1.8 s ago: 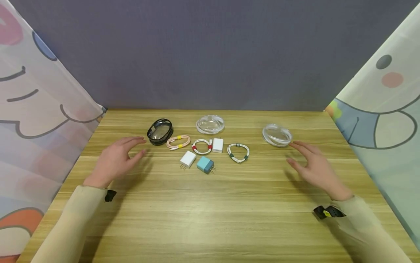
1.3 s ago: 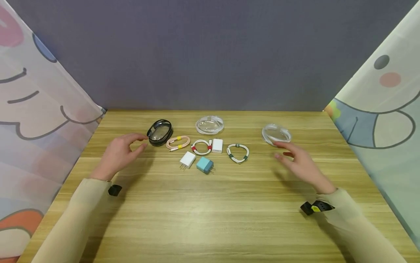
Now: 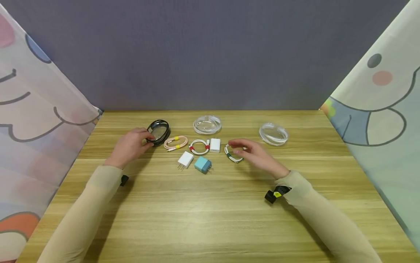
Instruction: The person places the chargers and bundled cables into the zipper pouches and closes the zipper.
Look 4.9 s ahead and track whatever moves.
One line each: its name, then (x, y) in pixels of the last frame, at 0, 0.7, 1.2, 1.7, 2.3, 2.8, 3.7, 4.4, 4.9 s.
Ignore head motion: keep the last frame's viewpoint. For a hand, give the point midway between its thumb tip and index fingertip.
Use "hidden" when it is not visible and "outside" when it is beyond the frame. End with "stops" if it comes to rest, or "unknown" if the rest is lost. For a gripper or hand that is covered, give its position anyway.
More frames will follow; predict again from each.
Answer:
right hand: (232, 147) (209, 141) (195, 136) (187, 135) (181, 137) (179, 138) (185, 135) (188, 137) (189, 135)

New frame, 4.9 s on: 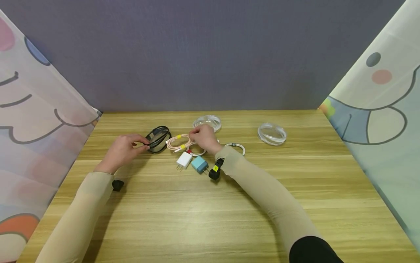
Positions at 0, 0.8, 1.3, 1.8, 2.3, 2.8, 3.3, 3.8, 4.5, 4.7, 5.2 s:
pink coiled cable with yellow ties: (178, 142) (169, 144) (165, 144) stops
right hand: (187, 135) (175, 137) (171, 136) (171, 140) (169, 139) (168, 136) (170, 135) (170, 135) (176, 152) (177, 155) (177, 160)

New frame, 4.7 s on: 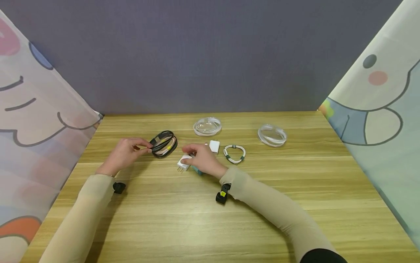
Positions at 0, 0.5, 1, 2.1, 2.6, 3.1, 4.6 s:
white charger: (185, 162) (186, 161) (186, 160) (183, 149) (178, 144) (171, 144) (166, 143)
right hand: (179, 157) (179, 162) (179, 161) (179, 150) (174, 144) (167, 143) (168, 142)

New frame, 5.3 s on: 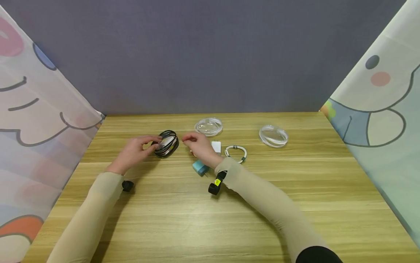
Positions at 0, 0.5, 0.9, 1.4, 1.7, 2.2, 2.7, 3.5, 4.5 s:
black-rimmed clear zipper pouch: (167, 144) (168, 144) (169, 150) (171, 162) (174, 166) (185, 175) (196, 176) (208, 176) (208, 176)
white charger: (168, 142) (170, 144) (172, 150) (175, 161) (175, 165) (187, 174) (199, 176) (209, 176) (210, 177)
blue charger: (200, 167) (200, 167) (200, 167) (200, 167) (200, 167) (200, 160) (199, 158) stops
left hand: (156, 144) (164, 149) (163, 157) (163, 171) (165, 176) (176, 185) (189, 185) (202, 185) (201, 187)
right hand: (180, 141) (196, 154) (206, 164) (206, 177) (204, 178) (207, 172) (209, 168) (218, 169) (220, 170)

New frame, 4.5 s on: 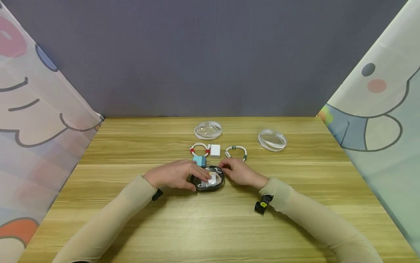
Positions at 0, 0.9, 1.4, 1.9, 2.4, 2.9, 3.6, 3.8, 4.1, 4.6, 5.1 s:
white charger: (210, 179) (211, 176) (210, 176) (211, 176) (211, 175) (214, 174) stops
left hand: (201, 190) (202, 186) (202, 186) (202, 186) (204, 185) (204, 182) (207, 183) stops
right hand: (219, 172) (221, 171) (222, 172) (227, 177) (229, 186) (229, 179) (224, 165) (224, 166) (226, 168) (229, 174) (226, 184)

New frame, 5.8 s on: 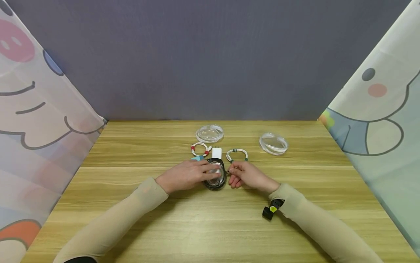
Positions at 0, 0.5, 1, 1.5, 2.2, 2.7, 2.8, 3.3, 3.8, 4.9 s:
white charger: (217, 172) (218, 174) (218, 174) (217, 174) (217, 173) (217, 173) (217, 172) (215, 175) (219, 180) (219, 181)
right hand: (229, 176) (226, 171) (228, 172) (230, 176) (232, 187) (232, 185) (232, 182) (233, 175) (230, 171) (237, 178)

